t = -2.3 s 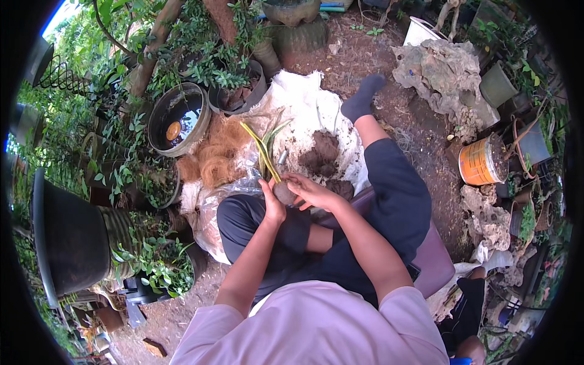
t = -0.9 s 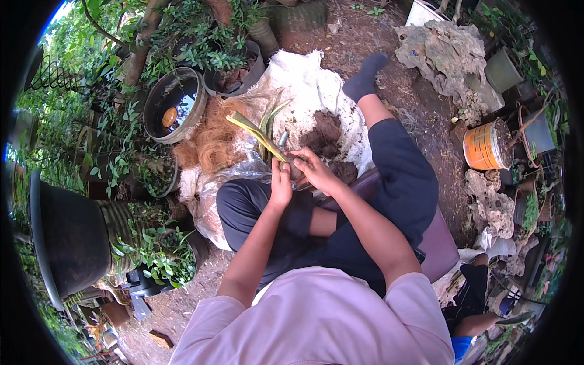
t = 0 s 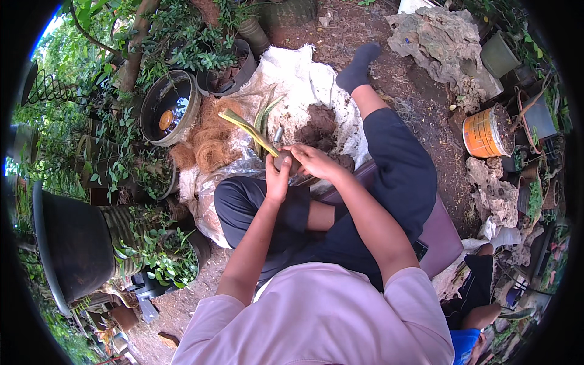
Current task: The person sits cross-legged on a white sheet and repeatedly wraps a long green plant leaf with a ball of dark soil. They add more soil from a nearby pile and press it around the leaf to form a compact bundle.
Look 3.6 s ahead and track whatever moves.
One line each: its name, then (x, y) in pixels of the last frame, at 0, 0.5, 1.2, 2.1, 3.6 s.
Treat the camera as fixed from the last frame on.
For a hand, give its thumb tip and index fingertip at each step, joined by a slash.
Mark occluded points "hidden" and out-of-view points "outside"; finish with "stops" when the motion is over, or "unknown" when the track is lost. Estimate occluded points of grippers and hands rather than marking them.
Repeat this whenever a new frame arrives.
small clump of dark soil: (343, 162) (335, 166) (328, 151) hidden hidden
right hand: (293, 151)/(286, 154) (330, 147)/(336, 142) (325, 156)/(338, 140) (301, 144)/(300, 129) (322, 130)/(325, 119)

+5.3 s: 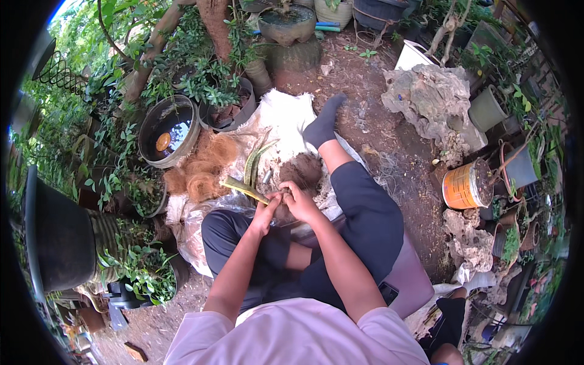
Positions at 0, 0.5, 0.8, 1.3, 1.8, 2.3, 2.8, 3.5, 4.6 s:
left hand: (280, 197)/(282, 193) (276, 197)/(278, 195) (276, 195)/(280, 192) (272, 194)/(276, 195) (266, 194)/(269, 194) (259, 190)/(269, 192) (265, 192)/(271, 191) (270, 194)/(276, 195) (258, 187)/(267, 188)
right hand: (285, 193)/(283, 184) (282, 194)/(285, 192) (279, 192)/(284, 195) (276, 185)/(282, 192) (269, 196)/(286, 204) (273, 190)/(285, 198) (272, 191)/(280, 200) (271, 198)/(283, 206) (283, 183)/(284, 176)

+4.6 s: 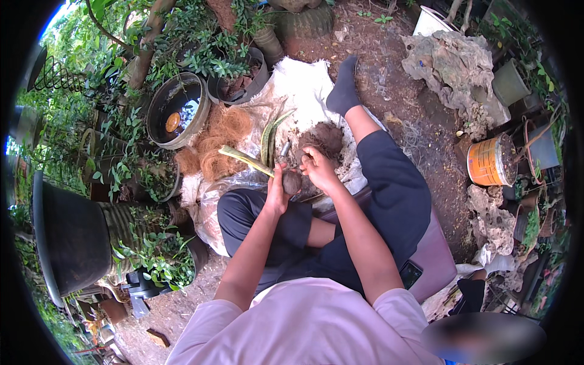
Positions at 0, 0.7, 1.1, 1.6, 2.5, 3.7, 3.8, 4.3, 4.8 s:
soil ball with long green leaf: (290, 181) (292, 183) (288, 183) (298, 183) (320, 170) (318, 177) (318, 178) (321, 189) (310, 183)
left hand: (277, 164)/(286, 164) (279, 166)/(291, 164) (274, 167)/(290, 164) (292, 187)/(298, 165) (312, 185)/(302, 153) (316, 180)/(313, 158) (316, 182)/(313, 161) (322, 201)/(316, 169) (305, 183)/(308, 158)
right hand: (303, 158)/(303, 150) (302, 172)/(301, 166) (295, 174)/(301, 166) (306, 176)/(303, 167) (316, 173)/(328, 156) (308, 195)/(319, 155) (309, 194)/(319, 157) (326, 187)/(322, 170) (323, 187)/(318, 151)

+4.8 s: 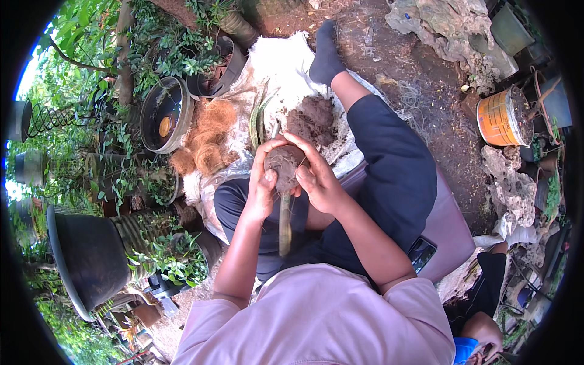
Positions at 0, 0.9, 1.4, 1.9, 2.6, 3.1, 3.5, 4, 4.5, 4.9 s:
soil ball with long green leaf: (284, 168) (280, 159) (278, 169) (280, 177) (285, 188) (283, 185) (281, 185) (283, 186) (281, 191) (261, 185)
left hand: (272, 171)/(282, 141) (279, 180)/(267, 138) (286, 201)/(273, 133) (289, 194)/(289, 150) (300, 219)/(294, 168) (284, 182)/(289, 163) (276, 177)/(286, 165) (274, 173)/(285, 166) (269, 181)/(281, 172) (235, 180)/(252, 160)
right hand: (296, 171)/(290, 131) (301, 174)/(297, 131) (285, 185)/(283, 142) (286, 195)/(287, 149) (283, 205)/(278, 156) (287, 186)/(277, 157) (289, 174)/(277, 158) (284, 172)/(273, 158) (285, 176)/(269, 159) (268, 193)/(268, 169)

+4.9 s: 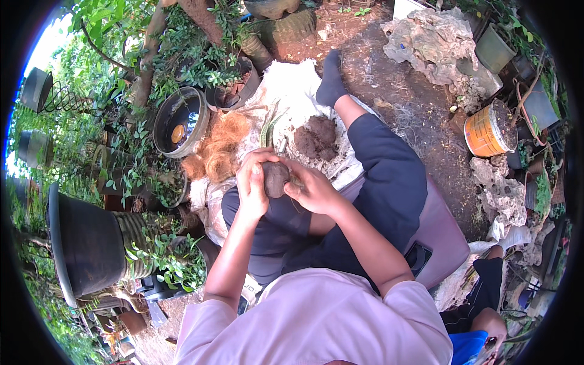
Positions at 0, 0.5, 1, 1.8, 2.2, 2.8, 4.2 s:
soil ball with long green leaf: (276, 179) (285, 168) (309, 178) (261, 196) (241, 208) (288, 187) (287, 176)
left hand: (257, 167)/(270, 156) (266, 148)/(288, 151) (301, 167)/(310, 158) (236, 195)/(263, 174) (220, 217)/(234, 190) (278, 165)/(298, 165) (271, 164)/(290, 166)
right hand: (281, 185)/(280, 170) (291, 181)/(293, 183) (307, 196)/(313, 189) (276, 212)/(285, 192) (249, 219)/(264, 197) (295, 187)/(291, 164) (322, 133)/(327, 118)

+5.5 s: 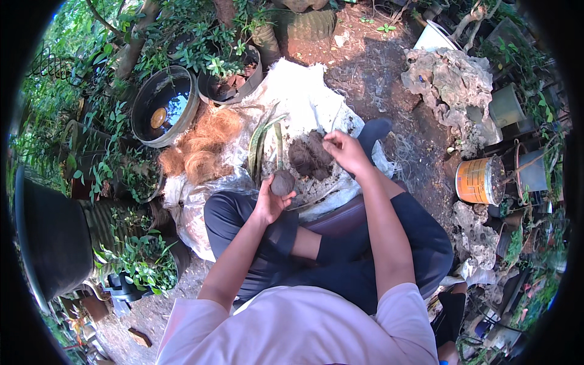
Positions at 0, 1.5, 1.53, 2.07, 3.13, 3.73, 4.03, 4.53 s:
soil ball with long green leaf: (282, 181) (282, 202) (282, 202) (280, 192) (279, 196) (293, 193) stops
left hand: (271, 175)/(288, 175) (283, 192)/(284, 183) (282, 193)/(283, 184) (274, 182)/(283, 178) (261, 183)/(280, 181) (279, 184)/(292, 181) (287, 184)/(296, 184) (294, 189)/(292, 185)
right hand: (324, 144)/(327, 141) (294, 212)/(288, 190) (293, 213)/(287, 189) (303, 192)/(298, 175) (283, 196)/(290, 177) (292, 191)/(296, 185) (301, 187)/(299, 183) (300, 188)/(297, 184)

